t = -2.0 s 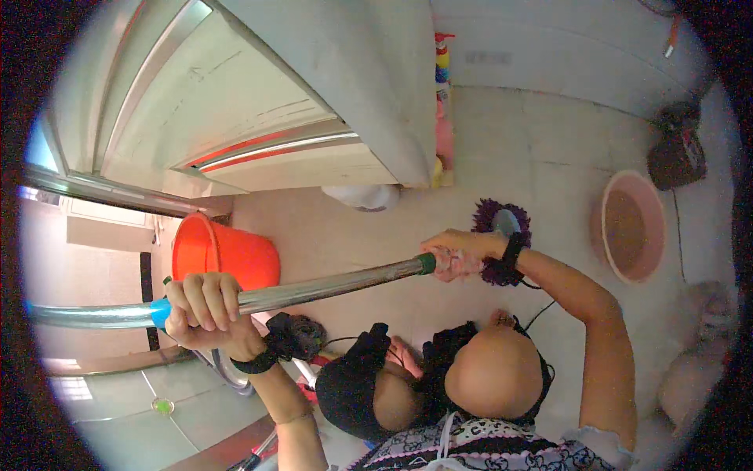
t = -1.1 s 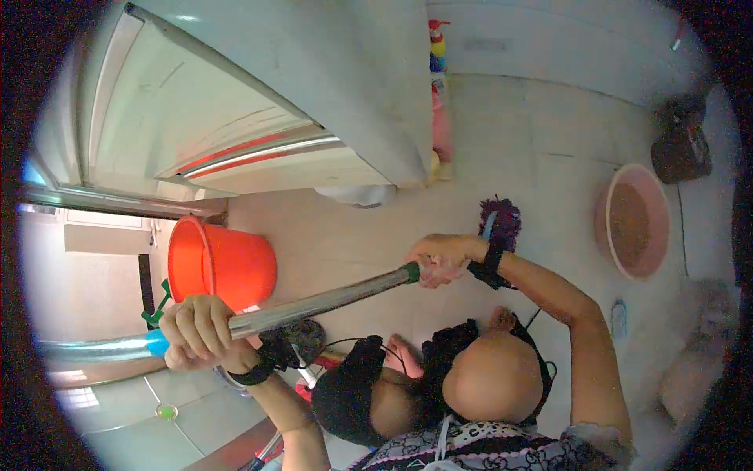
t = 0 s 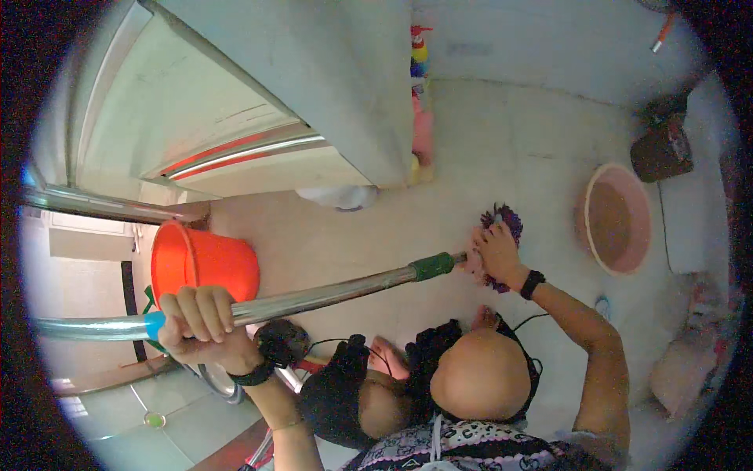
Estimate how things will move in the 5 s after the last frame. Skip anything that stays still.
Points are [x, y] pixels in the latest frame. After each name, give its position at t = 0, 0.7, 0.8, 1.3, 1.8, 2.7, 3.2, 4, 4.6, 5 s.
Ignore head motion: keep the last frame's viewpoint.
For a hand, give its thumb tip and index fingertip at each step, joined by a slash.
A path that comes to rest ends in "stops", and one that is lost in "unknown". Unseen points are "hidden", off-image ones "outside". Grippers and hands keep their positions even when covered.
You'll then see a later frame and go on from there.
purple mop with light blue grips: [406, 273] [422, 249] [428, 248] [448, 276] [433, 271] [395, 250] [384, 256] [385, 253] [382, 255] [378, 258]
pink cloth: [475, 256] [515, 192] [480, 212] [462, 237] [464, 239] [452, 247] [453, 240] [449, 213] [432, 216] [480, 212]
left hand: [171, 322]/[184, 332] [160, 368]/[161, 351] [154, 375]/[158, 356] [212, 445]/[203, 419] [172, 278]/[200, 302] [175, 272]/[195, 290] [200, 288]/[213, 302] [198, 283]/[209, 297] [198, 285]/[207, 302] [196, 288]/[207, 303]
right hand: [481, 253]/[475, 238] [508, 203]/[507, 187] [470, 231]/[471, 207] [460, 246]/[456, 233] [460, 241]/[461, 242] [440, 276]/[436, 257] [452, 249]/[443, 233] [452, 218]/[449, 206] [437, 224]/[429, 220] [485, 230]/[479, 211]

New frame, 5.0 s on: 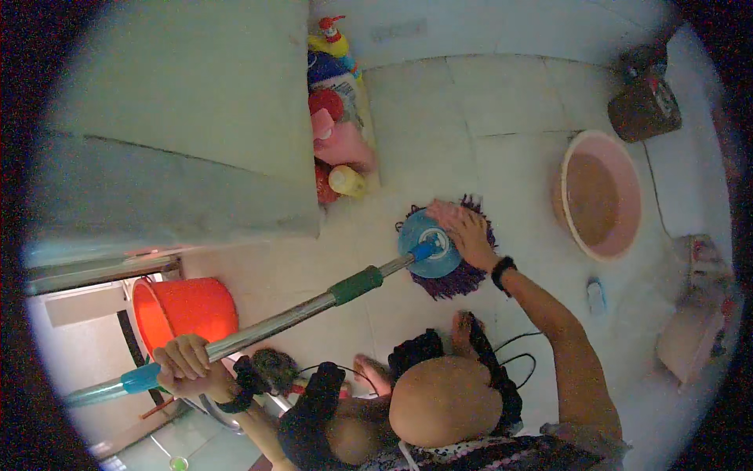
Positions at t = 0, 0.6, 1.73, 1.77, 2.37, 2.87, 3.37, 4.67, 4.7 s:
purple mop with light blue grips: [327, 299] [329, 298] [319, 278] [322, 275] [319, 287] stops
pink cloth: [445, 214] [447, 259] [371, 226] [377, 222] [447, 254] [414, 203] [463, 221] [438, 246] [438, 245]
left hand: [162, 365]/[176, 375] [169, 364]/[183, 374] [157, 351]/[176, 365] [158, 350]/[176, 365] [158, 356]/[175, 368] [157, 358]/[175, 369] [162, 359]/[178, 367] [170, 353]/[184, 368] [171, 353]/[185, 368]
right hand: [453, 233]/[443, 214] [460, 270]/[449, 256] [385, 238]/[381, 228] [381, 229]/[378, 216] [454, 261]/[448, 241] [414, 229]/[407, 224] [452, 248]/[452, 232] [453, 231]/[449, 213] [452, 224]/[448, 206]

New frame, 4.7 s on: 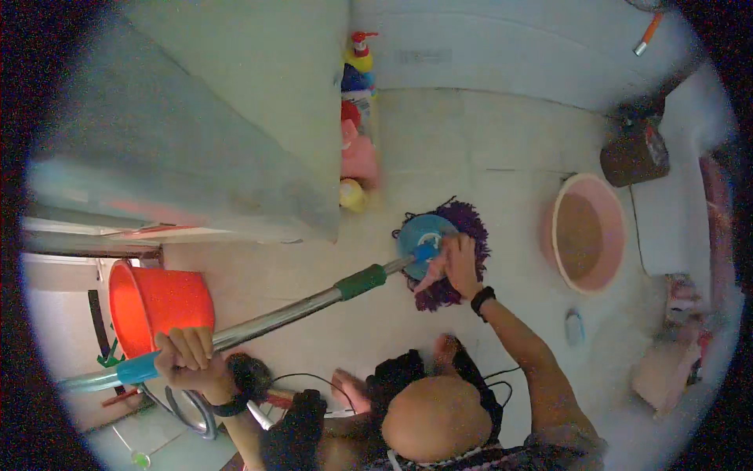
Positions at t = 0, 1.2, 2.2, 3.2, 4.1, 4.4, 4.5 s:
purple mop with light blue grips: [333, 294] [293, 328] [179, 419] [154, 379] [150, 365] [157, 381] [153, 378]
pink cloth: [434, 270] [599, 230] hidden hidden hidden hidden hidden
brown mop with dark blue grip: [252, 400] [252, 400] [252, 400] [296, 449] [293, 459] [259, 470] [246, 470]
left hand: [163, 342]/[176, 360] [192, 314]/[209, 332] [103, 424]/[116, 430] [254, 448]/[251, 437] outside outside outside
right hand: [449, 252]/[449, 234] [512, 281]/[509, 258] [430, 283]/[411, 270] [170, 391]/[162, 380] [165, 375]/[156, 363] [172, 387]/[161, 378] [172, 386]/[161, 377]

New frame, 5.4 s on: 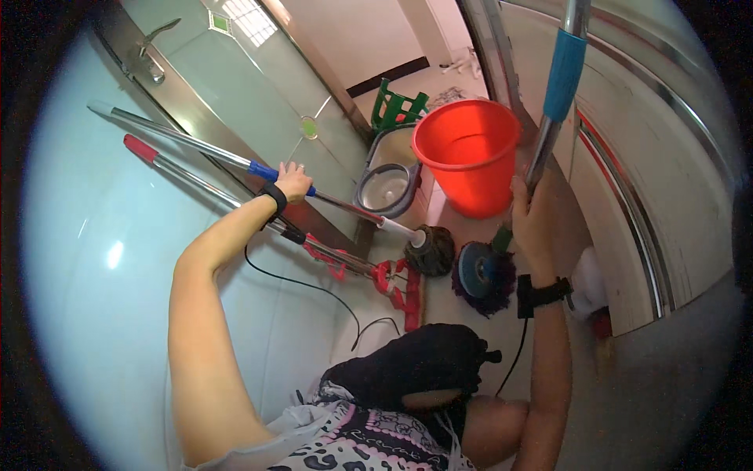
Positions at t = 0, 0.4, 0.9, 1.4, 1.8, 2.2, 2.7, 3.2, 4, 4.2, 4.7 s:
purple mop with light blue grips: [527, 188] [466, 184] [362, 233] [290, 268] [283, 258] [281, 256] [281, 250] [268, 242] stops
left hand: [298, 192]/[304, 185] [402, 234]/[404, 189] [405, 250]/[407, 240] [274, 243]/[276, 242] [278, 245]/[275, 239] [282, 252]/[280, 247] [289, 254]/[286, 251] [324, 255]/[313, 257] [315, 160]/[299, 158] [316, 183]/[304, 172] [432, 180]/[438, 198]
right hand: [519, 181]/[540, 165] [464, 199]/[471, 184] [400, 239]/[402, 213] [440, 237]/[440, 228] [453, 242]/[454, 234] [454, 249]/[457, 244] [461, 254]/[464, 247] [469, 263]/[472, 256] [475, 265]/[478, 258] [474, 263]/[478, 256] [492, 267]/[498, 258]

